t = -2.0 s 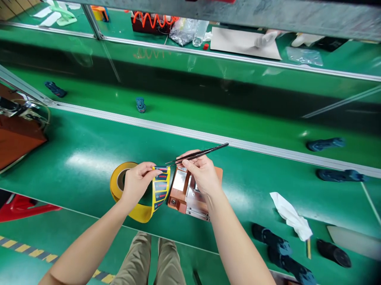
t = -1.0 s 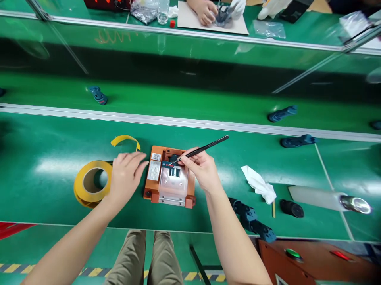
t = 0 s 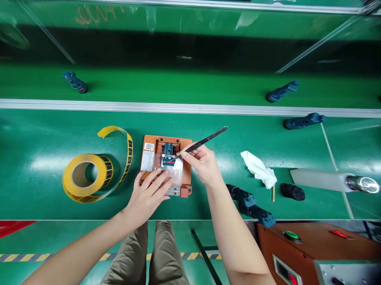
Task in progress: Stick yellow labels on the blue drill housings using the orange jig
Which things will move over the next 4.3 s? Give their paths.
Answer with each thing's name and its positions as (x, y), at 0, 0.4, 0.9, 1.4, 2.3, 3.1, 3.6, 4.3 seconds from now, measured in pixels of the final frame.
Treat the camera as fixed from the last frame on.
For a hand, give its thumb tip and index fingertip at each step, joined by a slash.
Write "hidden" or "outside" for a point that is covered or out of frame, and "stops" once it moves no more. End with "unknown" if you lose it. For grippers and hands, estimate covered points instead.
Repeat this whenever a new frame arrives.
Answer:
black tweezers: (200, 143) (202, 144) (204, 146) (231, 146) (202, 157) (202, 157) (202, 157) hidden
blue drill housing: (168, 154) (168, 154) (168, 154) (168, 154) (167, 155) (170, 182) hidden hidden
clear hinged jig cover: (168, 173) (168, 173) (168, 173) (168, 172) (166, 205) (165, 231) stops
left hand: (167, 194)/(172, 181) (166, 193)/(172, 180) (164, 189)/(172, 171) (169, 178)/(165, 149) (159, 215)/(165, 204) (144, 203)/(144, 180) unknown
right hand: (181, 153)/(183, 150) (183, 154)/(185, 152) (183, 154)/(185, 153) (210, 151)/(211, 146) (175, 166)/(165, 162) (168, 212)/(179, 183) unknown

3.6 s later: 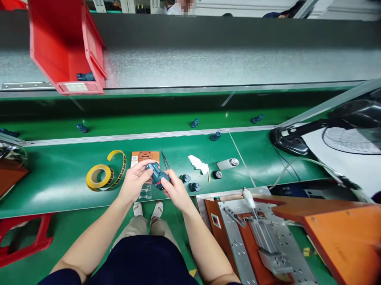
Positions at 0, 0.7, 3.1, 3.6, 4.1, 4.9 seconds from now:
blue drill housing: (157, 174) (194, 208) hidden hidden outside outside
left hand: (154, 169)/(155, 162) (197, 183)/(191, 189) unknown
right hand: (161, 178)/(160, 180) (200, 205)/(187, 208) unknown

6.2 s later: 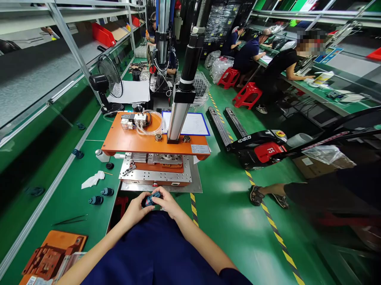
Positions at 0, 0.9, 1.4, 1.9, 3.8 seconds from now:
blue drill housing: (151, 199) (155, 199) (156, 198) (157, 198) (152, 178)
left hand: (153, 206)/(153, 195) (157, 206)/(156, 195) (157, 205)/(156, 194) (158, 205)/(157, 195) (154, 181)/(150, 175)
right hand: (153, 198)/(153, 195) (156, 198)/(157, 194) (157, 198)/(158, 193) (158, 198)/(159, 194) (170, 160)/(169, 156)

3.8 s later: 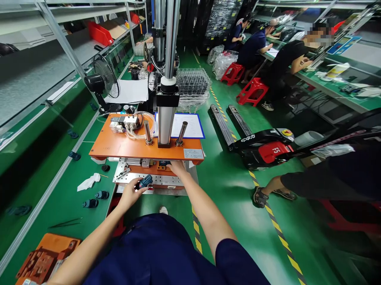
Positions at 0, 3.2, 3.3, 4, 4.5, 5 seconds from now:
blue drill housing: (19, 210) outside outside outside (37, 269) (43, 266)
clear hinged jig cover: (64, 268) (64, 268) (64, 268) (64, 268) (71, 276) (47, 273)
left hand: (146, 186)/(143, 179) (10, 220)/(9, 223) outside/(6, 227) outside/(36, 268) outside outside/(30, 281)

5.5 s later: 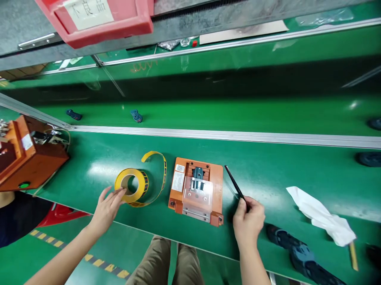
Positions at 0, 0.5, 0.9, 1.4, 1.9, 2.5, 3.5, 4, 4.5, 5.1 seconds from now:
black tweezers: (236, 187) (255, 187) (266, 192) (238, 175) (194, 156) (197, 153) (224, 157) (234, 172) stops
small logo label: hidden hidden hidden (157, 151) (161, 162) (164, 164) (192, 172) (198, 185) stops
left hand: (123, 200)/(128, 191) (153, 157)/(155, 152) (167, 136)/(165, 141) (155, 153)/(154, 142) (154, 161)/(151, 151) (161, 164)/(160, 163) (163, 157)/(157, 147) (199, 224)/(203, 209) (196, 221)/(203, 208) (196, 220)/(203, 208)
right hand: (240, 199)/(242, 199) (245, 199)/(246, 195) (259, 200)/(256, 194) (215, 179)/(215, 173) (180, 162)/(181, 155) (181, 158)/(183, 151) (205, 164)/(208, 161) (215, 179)/(215, 177) stops

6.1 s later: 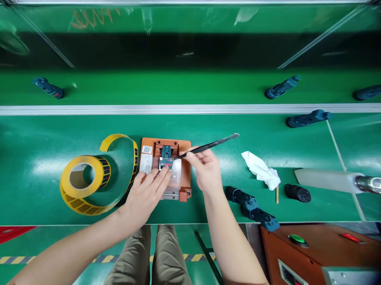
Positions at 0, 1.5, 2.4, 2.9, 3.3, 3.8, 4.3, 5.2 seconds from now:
black tweezers: (208, 146) (207, 163) stops
blue drill housing: (166, 156) (165, 157) outside hidden hidden hidden hidden hidden
clear hinged jig cover: (167, 177) (165, 209) (165, 255) stops
left hand: (162, 192)/(171, 174) (160, 222)/(167, 210) unknown
right hand: (192, 152)/(193, 150) (173, 165)/(164, 160) unknown

